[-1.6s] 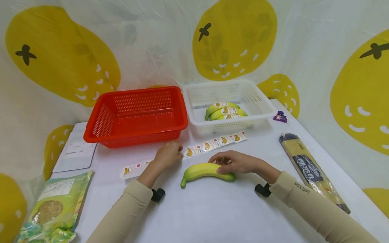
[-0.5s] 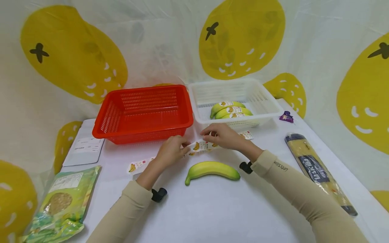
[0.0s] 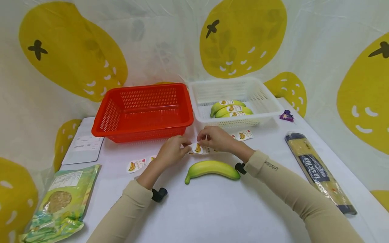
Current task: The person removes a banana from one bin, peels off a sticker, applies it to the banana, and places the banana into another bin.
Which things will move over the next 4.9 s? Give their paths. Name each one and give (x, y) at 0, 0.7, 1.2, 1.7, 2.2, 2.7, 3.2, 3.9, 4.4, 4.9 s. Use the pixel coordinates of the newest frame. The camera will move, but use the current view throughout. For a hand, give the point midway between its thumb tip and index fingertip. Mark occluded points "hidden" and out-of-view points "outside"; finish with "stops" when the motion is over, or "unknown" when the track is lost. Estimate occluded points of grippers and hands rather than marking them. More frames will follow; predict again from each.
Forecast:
banana label sticker: (202, 148) (203, 146) (202, 141) (206, 142) (208, 141) (210, 144) (210, 148) (213, 146) (212, 159) (211, 163)
long sticker backing strip: (190, 149) (189, 150) (189, 150) (189, 150) (187, 150) (182, 151) stops
left hand: (195, 149) (192, 149) (189, 149) (187, 150) (186, 145) (203, 137) (207, 145) (208, 146) (208, 159) (207, 164)
right hand: (203, 144) (204, 142) (207, 137) (210, 137) (213, 136) (214, 139) (214, 142) (225, 151) (227, 162) (225, 167)

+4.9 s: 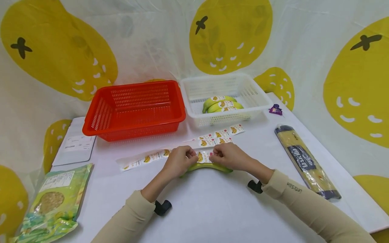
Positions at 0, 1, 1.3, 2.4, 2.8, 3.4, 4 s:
yellow-green banana: (205, 164) (205, 164) (205, 164) (206, 162) (206, 162) (207, 154) (228, 93)
banana label sticker: (204, 157) (203, 157) (203, 157) (205, 159) (205, 159) (205, 152) (224, 91)
left hand: (200, 159) (206, 159) (205, 160) (205, 160) (204, 160) (204, 153) (222, 93)
right hand: (218, 161) (213, 158) (214, 159) (277, 97) (276, 105) stops

